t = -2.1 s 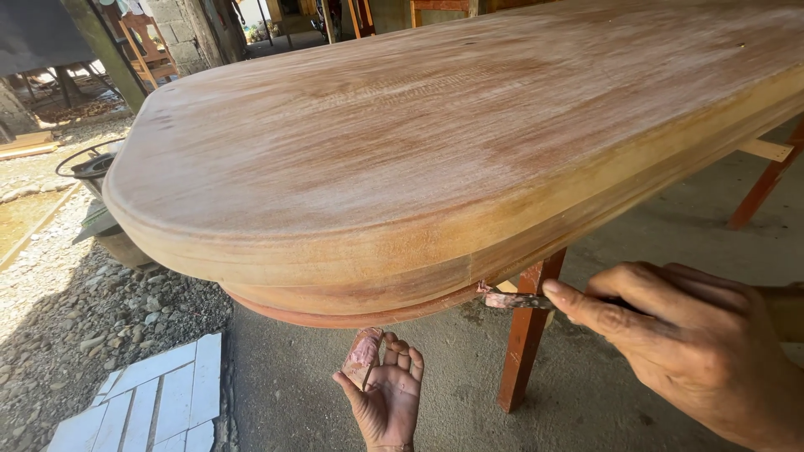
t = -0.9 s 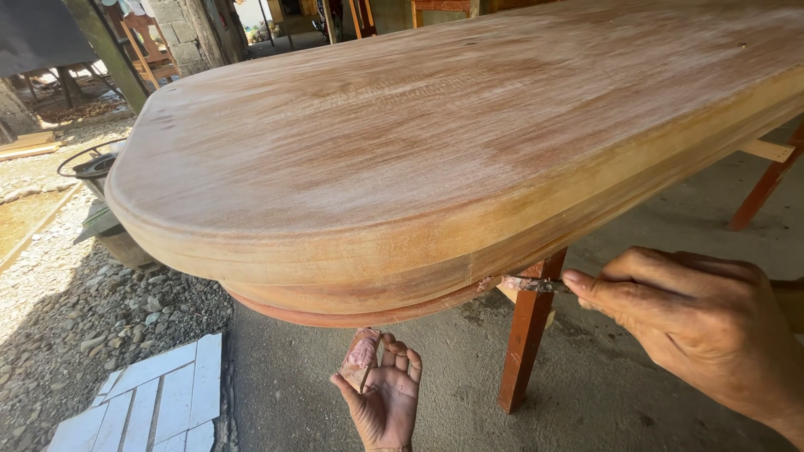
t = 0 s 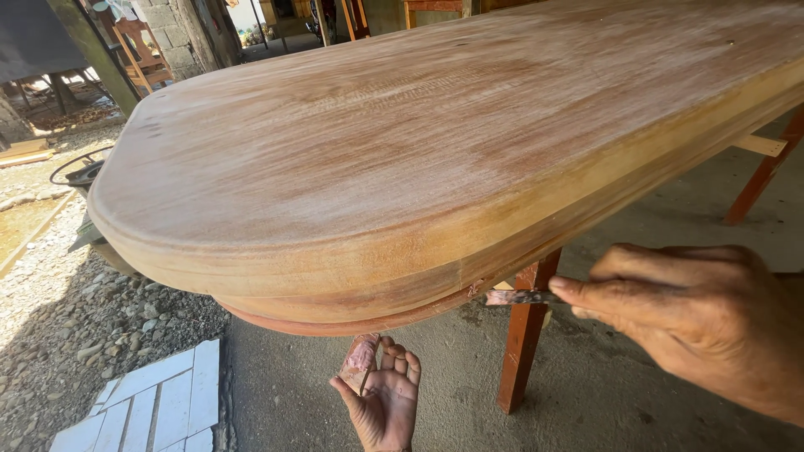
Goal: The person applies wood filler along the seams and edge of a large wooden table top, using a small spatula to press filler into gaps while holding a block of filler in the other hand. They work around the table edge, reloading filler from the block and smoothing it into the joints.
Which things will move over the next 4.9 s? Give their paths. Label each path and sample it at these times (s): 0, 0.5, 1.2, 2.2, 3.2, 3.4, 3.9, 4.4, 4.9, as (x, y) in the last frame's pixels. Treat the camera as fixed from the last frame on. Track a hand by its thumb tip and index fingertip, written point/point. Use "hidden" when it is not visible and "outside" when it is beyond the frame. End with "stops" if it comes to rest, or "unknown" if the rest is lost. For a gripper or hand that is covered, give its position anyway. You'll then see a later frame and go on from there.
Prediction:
narrow metal spatula with wooden handle: (535, 298) (534, 297) (518, 307) (523, 299) (504, 277) (517, 273) (526, 294) (516, 283) (534, 285)
right hand: (586, 324)/(569, 301) (573, 320)/(568, 299) (535, 317)/(537, 299) (561, 302)/(554, 287) (551, 284)/(527, 270) (561, 288)/(545, 270) (595, 289)/(552, 270) (585, 292)/(542, 265) (595, 305)/(563, 273)

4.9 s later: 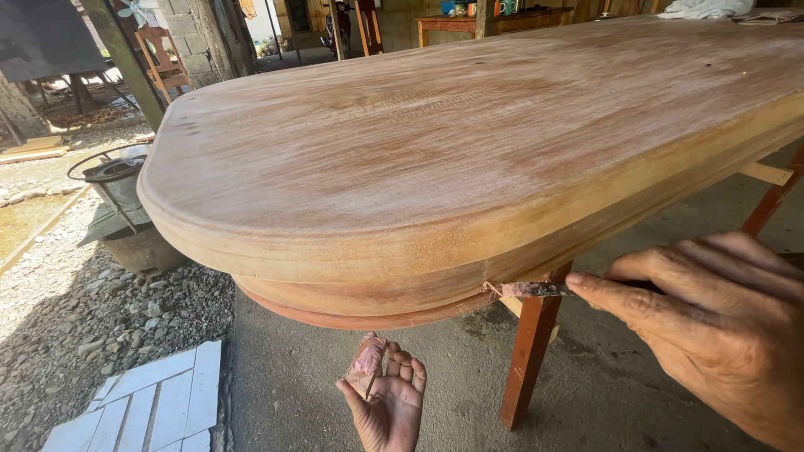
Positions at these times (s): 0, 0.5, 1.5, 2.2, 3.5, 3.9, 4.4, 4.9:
narrow metal spatula with wooden handle: (553, 290) (528, 283) (531, 298) (526, 296) (555, 278) (523, 284) (508, 283) (516, 269)
small wood block with pink filler: (366, 364) (364, 365) (367, 365) (366, 366) (372, 364) (368, 364) (351, 371) (349, 369)
left hand: (335, 383)/(378, 341) (334, 382)/(379, 341) (339, 380)/(381, 341) (337, 382)/(378, 341) (338, 382)/(385, 341) (336, 382)/(382, 341) (319, 389)/(366, 343) (316, 388)/(363, 341)
right hand: (613, 311)/(583, 279) (578, 298)/(557, 283) (597, 314)/(564, 293) (573, 316)/(550, 300) (572, 306)/(577, 287) (534, 316)/(539, 288) (513, 312)/(525, 281) (524, 293)/(535, 277)

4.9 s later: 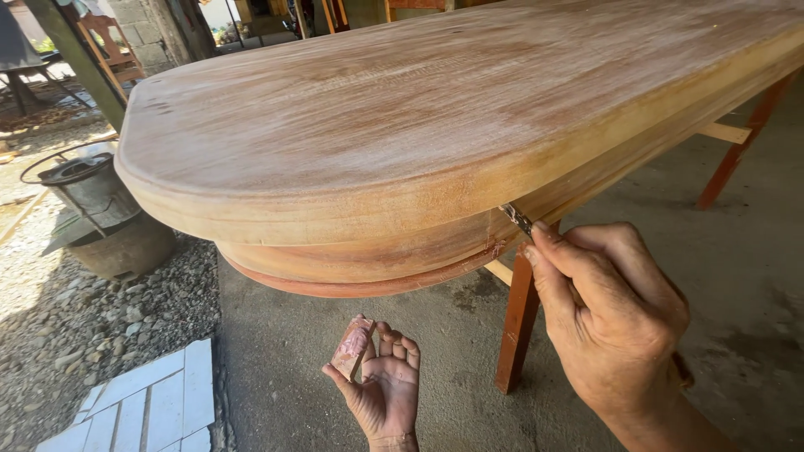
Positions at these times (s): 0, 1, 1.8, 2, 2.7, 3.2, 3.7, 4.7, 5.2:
narrow metal spatula with wooden handle: (523, 222) (552, 239) (530, 213) (528, 219) (549, 197) (552, 198) (557, 199) (534, 210) (558, 259)
small wood block with pink filler: (352, 347) (351, 344) (358, 343) (363, 340) (361, 341) (360, 343) (363, 344) (366, 342) (370, 340)
left hand: (322, 368)/(363, 319) (320, 366)/(363, 321) (330, 362)/(369, 321) (333, 361)/(372, 319) (334, 361)/(372, 319) (333, 365)/(372, 318) (335, 364)/(373, 321) (339, 363)/(377, 319) (342, 359)/(378, 321)
right hand: (531, 246)/(543, 227) (567, 269)/(569, 237) (544, 234)/(548, 209) (548, 244)/(551, 215) (579, 215)/(572, 192) (590, 218)/(578, 200) (598, 222)/(584, 200) (586, 227)/(574, 204) (603, 285)/(586, 250)

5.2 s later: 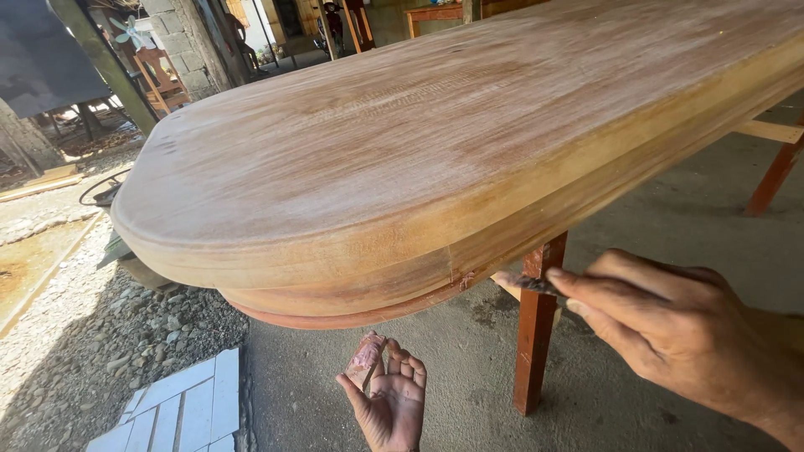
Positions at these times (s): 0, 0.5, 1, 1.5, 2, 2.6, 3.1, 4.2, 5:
narrow metal spatula with wooden handle: (538, 285) (530, 262) (519, 260) (510, 264) (530, 270) (532, 262) (511, 264) (481, 377) (487, 396)
small wood block with pink filler: (366, 359) (368, 357) (367, 356) (368, 358) (367, 360) (370, 360) (365, 362) (400, 374) (432, 371)
left hand: (336, 378)/(376, 339) (338, 375)/(379, 337) (337, 374)/(380, 337) (338, 373)/(379, 336) (337, 375)/(379, 340) (340, 376)/(382, 340) (336, 376)/(379, 341) (372, 406)/(397, 335) (425, 406)/(415, 337)
right hand: (585, 313)/(565, 276) (591, 266)/(556, 243) (566, 271)/(549, 243) (557, 276)/(535, 250) (574, 286)/(556, 256) (566, 270)/(556, 260) (547, 273)/(536, 262) (504, 398)/(487, 380) (466, 411)/(464, 433)

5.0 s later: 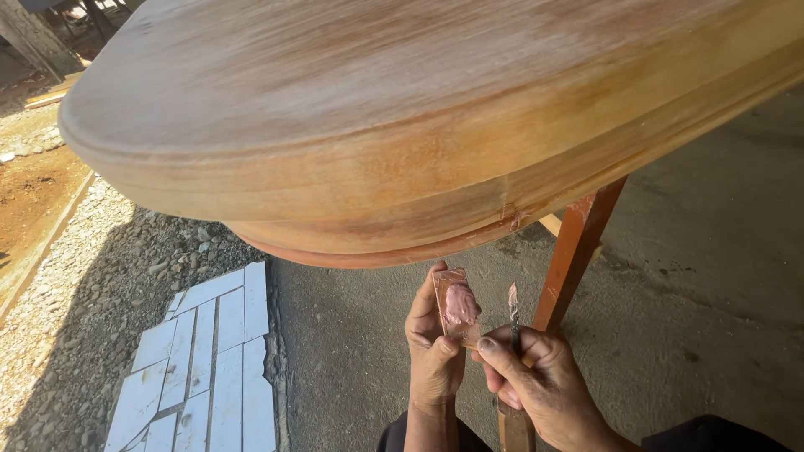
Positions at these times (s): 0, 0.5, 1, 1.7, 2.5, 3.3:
narrow metal spatula with wooden handle: (515, 334) (526, 334) (533, 327) (520, 326) (536, 307) (528, 296)
small wood block with pink filler: (457, 305) (467, 304) (473, 299) (483, 279) (469, 281) (486, 279)
left hand: (449, 343)/(440, 269) (469, 339)/(451, 270) (474, 341)/(457, 274) (478, 309)/(493, 302) (450, 297)/(471, 288) (463, 301)/(477, 312)
right hand: (490, 346)/(487, 367) (498, 343)/(493, 362) (503, 339)/(499, 360) (502, 324)/(488, 324) (537, 321)/(537, 313) (545, 316)/(549, 301)

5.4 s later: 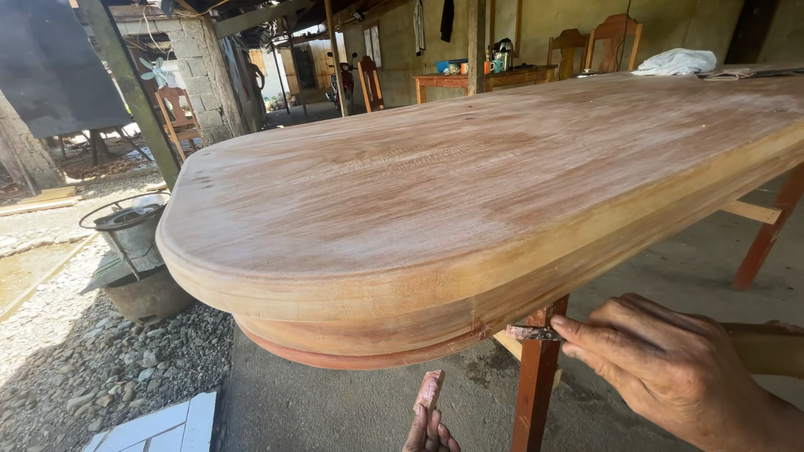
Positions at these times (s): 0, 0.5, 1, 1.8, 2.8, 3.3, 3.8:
narrow metal spatula with wooden handle: (543, 333) (532, 349) (523, 338) (530, 337) (555, 322) (530, 329) (556, 325)
right hand: (578, 363)/(565, 328) (570, 373)/(552, 335) (553, 351)/(539, 325) (566, 359)/(554, 329) (583, 342)/(584, 321) (568, 334)/(553, 322) (595, 343)/(582, 321)

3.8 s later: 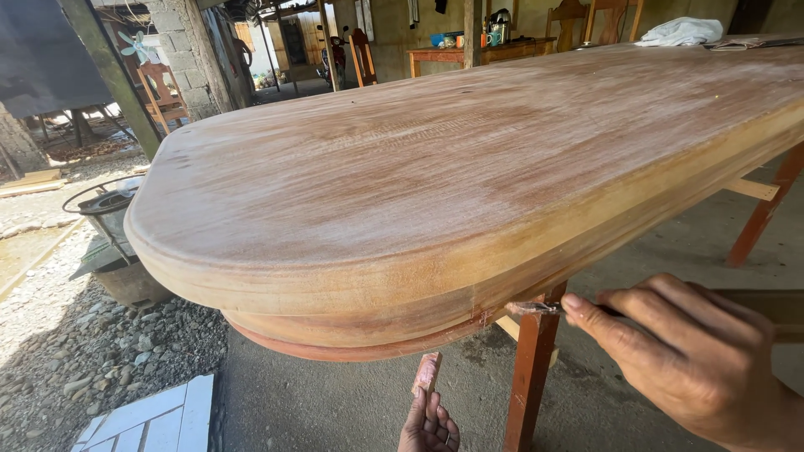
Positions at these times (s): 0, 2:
narrow metal spatula with wooden handle: (550, 309) (530, 345)
right hand: (590, 326)/(577, 305) (560, 378)/(550, 340)

